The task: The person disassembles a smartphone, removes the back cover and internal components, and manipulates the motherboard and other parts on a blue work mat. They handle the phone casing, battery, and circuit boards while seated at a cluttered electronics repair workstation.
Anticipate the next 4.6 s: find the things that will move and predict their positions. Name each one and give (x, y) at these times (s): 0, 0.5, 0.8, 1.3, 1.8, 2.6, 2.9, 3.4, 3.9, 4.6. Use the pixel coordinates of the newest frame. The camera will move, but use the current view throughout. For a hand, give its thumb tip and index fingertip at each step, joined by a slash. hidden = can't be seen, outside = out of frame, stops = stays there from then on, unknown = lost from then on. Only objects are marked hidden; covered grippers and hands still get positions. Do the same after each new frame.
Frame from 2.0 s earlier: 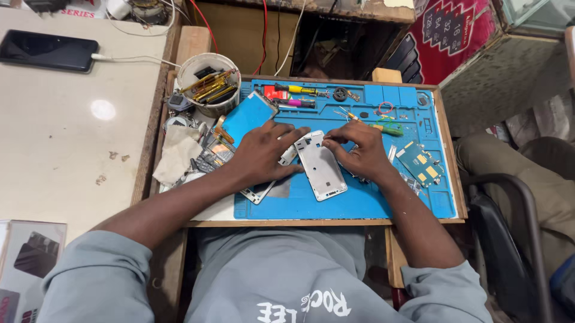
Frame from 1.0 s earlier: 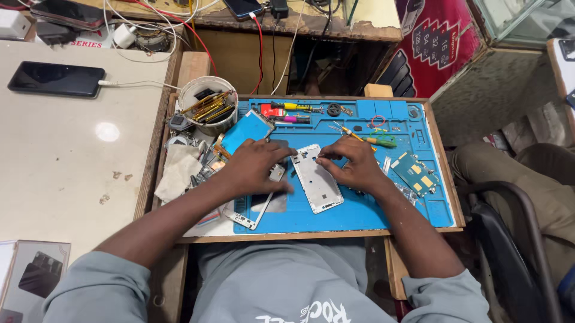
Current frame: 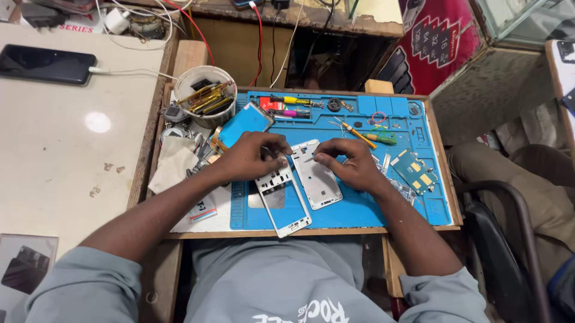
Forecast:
white phone back plate: (315, 175) (315, 175) (315, 175) (315, 175) (312, 175) (325, 153) (305, 163) (295, 187) (298, 179) (262, 163)
white open phone midframe: (281, 195) (281, 196) (283, 194) (283, 179) (283, 180) (280, 182) (285, 176) (285, 161) (283, 159) (259, 150)
thin metal blade tool: (310, 159) (295, 166) (301, 163) (317, 144) (303, 139) hidden hidden hidden (306, 132) (349, 109)
left hand: (283, 164)/(286, 154) (283, 162)/(289, 153) (286, 159)/(290, 147) (278, 142)/(285, 130) (275, 140)/(281, 127) (279, 147)/(281, 137) (276, 140)/(280, 130) (282, 152)/(285, 130) (288, 178)/(297, 124) (267, 127)/(268, 107)
right hand: (318, 158)/(317, 153) (309, 173)/(300, 166) (312, 169)/(307, 163) (326, 149)/(320, 140) (302, 175)/(303, 143) (317, 158)/(327, 118) (302, 180)/(307, 139) (295, 178)/(299, 137) (305, 168)/(304, 134) (353, 126)/(355, 113)

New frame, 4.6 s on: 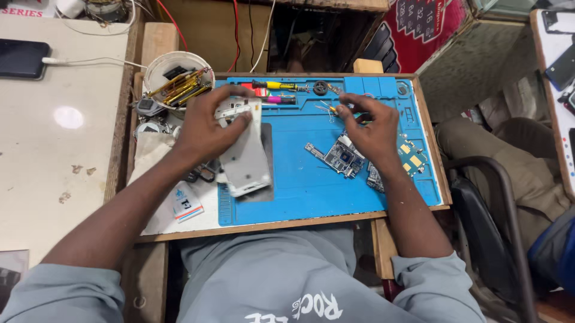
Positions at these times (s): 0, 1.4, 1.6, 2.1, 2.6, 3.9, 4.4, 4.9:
white phone back plate: (244, 159) (224, 154) stops
white open phone midframe: (242, 142) (226, 137) stops
blue L-shaped motherboard: (344, 158) (323, 151) (313, 152) (300, 152) (299, 176) (303, 186) (292, 179) (291, 176)
thin metal blade tool: (336, 92) (344, 105) (336, 107) (327, 119) (369, 81) (398, 84) (307, 156) (299, 149)
left hand: (250, 115)/(250, 93) (261, 177)/(274, 166) (266, 192)/(272, 170) (283, 167)/(281, 141) (281, 173)/(291, 161) (279, 189)/(283, 177) (284, 190)/(298, 143) (296, 201)/(297, 131)
right hand: (340, 109)/(342, 96) (347, 119)/(351, 106) (340, 124)/(345, 111) (328, 136)/(334, 122) (368, 91)/(377, 83) (413, 91)/(413, 88) (314, 157)/(311, 150) (309, 157)/(306, 151)

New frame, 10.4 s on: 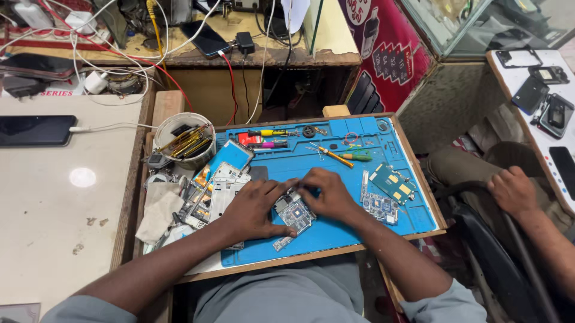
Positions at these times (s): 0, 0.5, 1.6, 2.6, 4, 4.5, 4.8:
thin metal blade tool: (296, 187) (290, 199) (294, 192) (288, 213) (301, 198) (301, 199) (299, 205)
right hand: (298, 198)/(296, 190) (299, 200)/(295, 195) (299, 199)/(296, 192) (302, 214)/(294, 209) (308, 206)/(303, 201) stops

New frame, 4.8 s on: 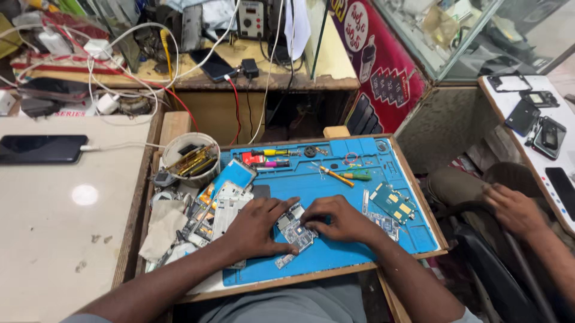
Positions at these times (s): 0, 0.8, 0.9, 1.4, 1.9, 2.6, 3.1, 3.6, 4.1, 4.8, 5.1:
thin metal blade tool: (302, 223) (307, 218) (306, 218) (305, 216) (308, 216) (306, 208) (307, 215) (305, 204) (300, 214) (296, 214) (290, 221)
right hand: (310, 228)/(304, 223) (316, 222)/(307, 216) (314, 219)/(307, 212) (310, 219)/(306, 210) (311, 215)/(309, 208) (310, 213)/(308, 205) (310, 213)/(309, 205) (311, 210)/(310, 203) (306, 216)/(304, 209) (303, 219)/(301, 214) (301, 224)/(296, 218)

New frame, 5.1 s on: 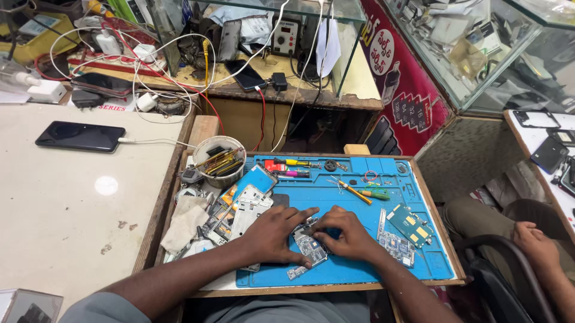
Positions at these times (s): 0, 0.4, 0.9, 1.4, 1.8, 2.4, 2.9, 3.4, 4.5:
thin metal blade tool: (307, 231) (313, 223) (317, 220) (312, 226) (315, 221) (313, 222) (311, 225) (305, 230) (319, 215)
right hand: (318, 236)/(313, 229) (321, 233)/(317, 226) (326, 228)/(319, 222) (323, 233)/(314, 226) (325, 230)/(319, 224) (323, 232)/(315, 225) (324, 235)/(312, 224) (323, 239)/(308, 228) (326, 224)/(321, 220)

